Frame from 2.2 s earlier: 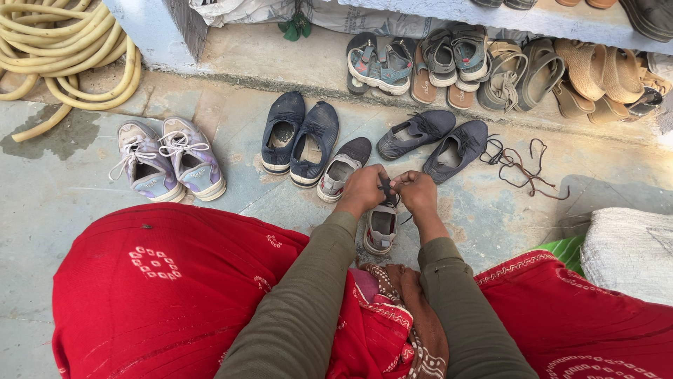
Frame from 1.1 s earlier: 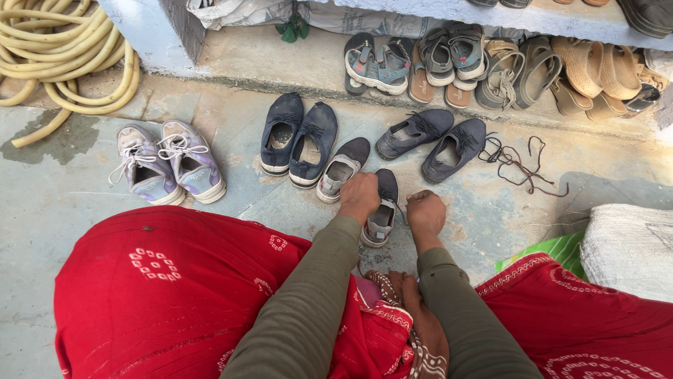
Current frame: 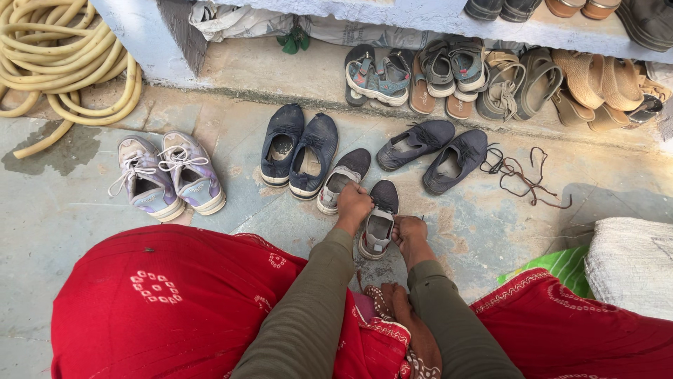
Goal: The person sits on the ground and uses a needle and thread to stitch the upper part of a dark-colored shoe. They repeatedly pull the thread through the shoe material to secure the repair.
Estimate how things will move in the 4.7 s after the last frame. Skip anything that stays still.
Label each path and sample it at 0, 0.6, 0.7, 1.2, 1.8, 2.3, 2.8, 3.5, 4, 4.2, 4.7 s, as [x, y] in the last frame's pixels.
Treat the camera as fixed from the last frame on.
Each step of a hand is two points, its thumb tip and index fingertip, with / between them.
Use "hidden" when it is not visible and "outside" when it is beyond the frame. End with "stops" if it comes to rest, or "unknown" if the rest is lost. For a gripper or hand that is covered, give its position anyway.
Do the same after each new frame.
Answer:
dark grey sneaker with white sole: [379, 220] [377, 221] [377, 221] [376, 217] [373, 224] [370, 221] [370, 220] [364, 231] stops
left hand: [367, 198]/[364, 194] [371, 199]/[374, 195] [367, 198]/[370, 195] [360, 197]/[361, 189] [364, 195]/[366, 188] [362, 185]/[365, 181] [379, 186]/[383, 182] [381, 185]/[387, 179] [371, 212]/[380, 187] [369, 214]/[375, 201] [369, 212]/[372, 206]
right hand: [396, 216]/[394, 217] [400, 218]/[396, 218] [402, 214]/[400, 212] [410, 206]/[415, 203] [391, 216]/[390, 215] [383, 227]/[385, 229] [387, 199]/[383, 198] [372, 211]/[370, 212] [377, 209]/[377, 214] stops

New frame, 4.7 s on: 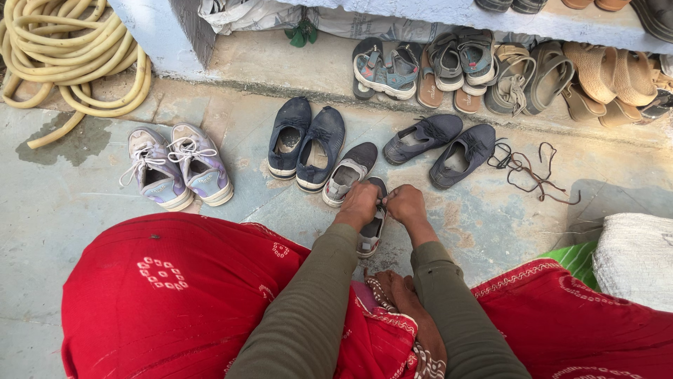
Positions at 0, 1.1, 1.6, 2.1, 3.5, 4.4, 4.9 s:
dark grey sneaker with white sole: [373, 223] [377, 219] [377, 217] [378, 219] [382, 210] [377, 193] [377, 193]
left hand: [376, 204]/[379, 199] [382, 194]/[377, 197] [381, 187]/[383, 188] [383, 205]/[378, 198] [368, 182]/[364, 183] [426, 162]/[424, 154] [439, 166]/[438, 151]
right hand: [385, 201]/[388, 208] [390, 200]/[388, 200] [391, 197]/[392, 200] [392, 197]/[391, 200] [388, 202]/[402, 197] [461, 172]/[459, 167] [473, 153]/[479, 156]

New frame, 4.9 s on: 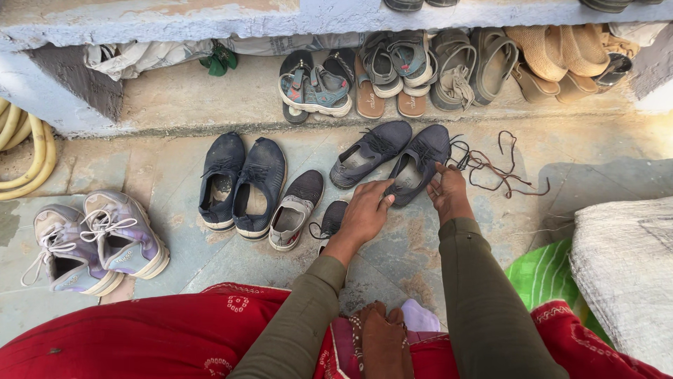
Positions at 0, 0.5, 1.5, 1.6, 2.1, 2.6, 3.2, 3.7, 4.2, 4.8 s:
dark grey sneaker with white sole: [331, 223] [331, 223] [317, 281] [314, 285] [366, 279] outside stops
black shoelace: [463, 158] [469, 162] [300, 167] [300, 171] [296, 160] [319, 183] [244, 181] [280, 195] [311, 243] [317, 254]
left hand: [393, 198]/[391, 180] [379, 198]/[378, 183] [291, 166]/[302, 153] [292, 168]/[304, 154] [282, 165]/[298, 152] [314, 177]/[328, 175] [251, 173]/[248, 166] [280, 186]/[279, 179] [303, 203]/[301, 201] [303, 207]/[302, 209]
right hand: [438, 164]/[446, 164] [435, 159]/[436, 152] [342, 261]/[358, 221] [346, 263]/[357, 222] [414, 212]/[417, 210] [359, 169]/[341, 181] [309, 206]/[306, 204] [295, 237]/[300, 229] [323, 195]/[323, 193] [314, 207]/[314, 206]

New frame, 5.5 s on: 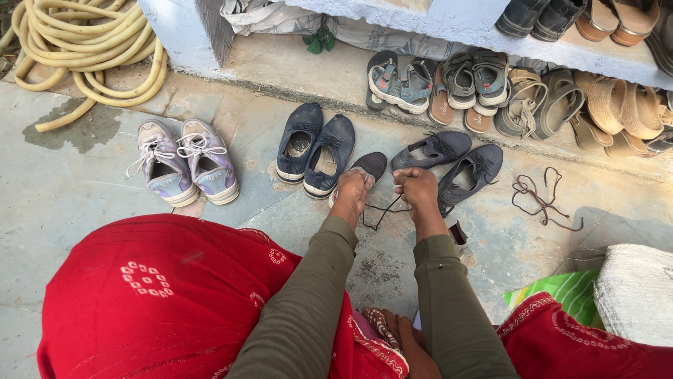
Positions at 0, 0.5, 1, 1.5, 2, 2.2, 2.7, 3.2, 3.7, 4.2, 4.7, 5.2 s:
dark grey sneaker with white sole: [363, 174] [365, 153] [343, 174] [344, 170] [332, 170] [324, 170] [320, 172] [334, 168] [317, 164] [325, 156] [322, 162] [342, 160]
black shoelace: [383, 211] [387, 199] [386, 197] [380, 200] [376, 201] [375, 201] [375, 200] [371, 203] [374, 202] stops
left hand: [365, 172]/[364, 169] [369, 160]/[363, 164] [370, 157]/[371, 143] [362, 144]/[358, 138] [366, 146]/[359, 141] [366, 145]/[359, 140] [371, 146]/[364, 142] [376, 147]/[368, 144] [385, 143]/[379, 143] [387, 139]/[382, 139] [378, 140]/[375, 143] [386, 134]/[375, 135]
right hand: [395, 178]/[394, 175] [393, 156]/[392, 150] [394, 153]/[398, 149] [382, 159]/[383, 158] [379, 158]/[382, 157] [379, 158]/[382, 159] [382, 157]/[383, 158] [384, 158]/[386, 161] [394, 155]/[397, 155] [397, 145]/[405, 147] [394, 155]/[397, 150] [398, 144]/[405, 146]

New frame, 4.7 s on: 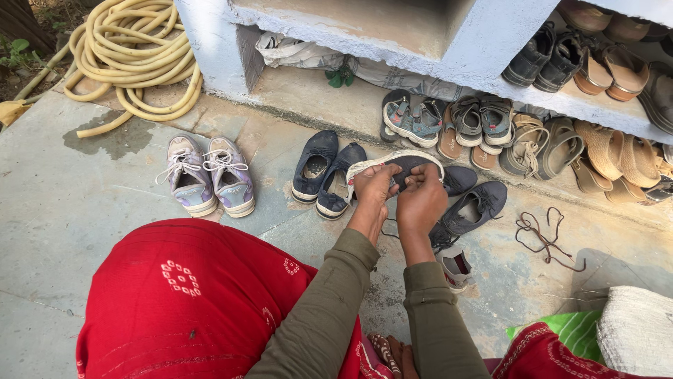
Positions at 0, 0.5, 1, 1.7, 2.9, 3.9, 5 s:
dark grey sneaker with white sole: [400, 172] [407, 168] [397, 172] [382, 183] [379, 201] [353, 233] [272, 217]
black shoelace: [389, 223] [394, 220] [398, 219] [436, 158] [406, 173] [400, 213] [361, 219]
left hand: [398, 166]/[395, 168] [406, 161]/[396, 160] [407, 172]/[398, 164] [387, 181]/[379, 172] [381, 194]/[373, 189] [355, 226]/[350, 220] [289, 212]/[283, 204]
right hand: [413, 181]/[417, 176] [418, 170]/[425, 173] [414, 174]/[421, 168] [496, 129]/[493, 131] [418, 164]/[418, 167] [430, 165]/[430, 164] [419, 210]/[422, 205]

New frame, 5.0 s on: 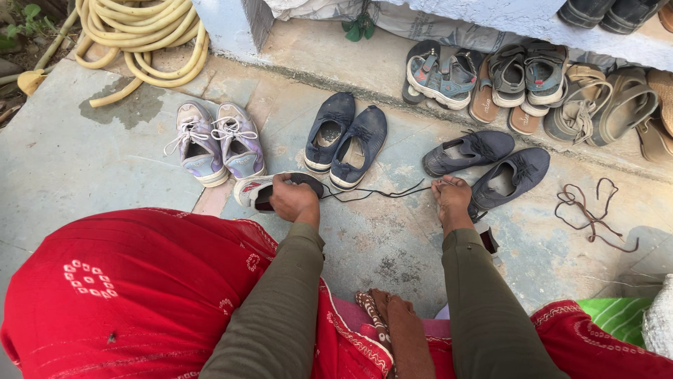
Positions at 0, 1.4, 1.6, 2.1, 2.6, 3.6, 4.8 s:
dark grey sneaker with white sole: [279, 193] [411, 144] [421, 144] [460, 136] [469, 138] stops
black shoelace: [376, 193] [411, 185] [410, 186] [475, 181] [482, 181] [486, 203] [478, 190]
left hand: [297, 187]/[290, 179] [412, 162]/[400, 117] [422, 157]/[407, 107] [461, 152]/[447, 93] [470, 158]/[461, 90] [471, 166]/[479, 102] [474, 158]/[478, 96]
right hand: [440, 184]/[444, 178] [435, 132]/[427, 130] [456, 128]/[451, 127] [500, 150]/[494, 139] [503, 146]/[502, 134] [494, 146]/[492, 140] [493, 142]/[495, 137]

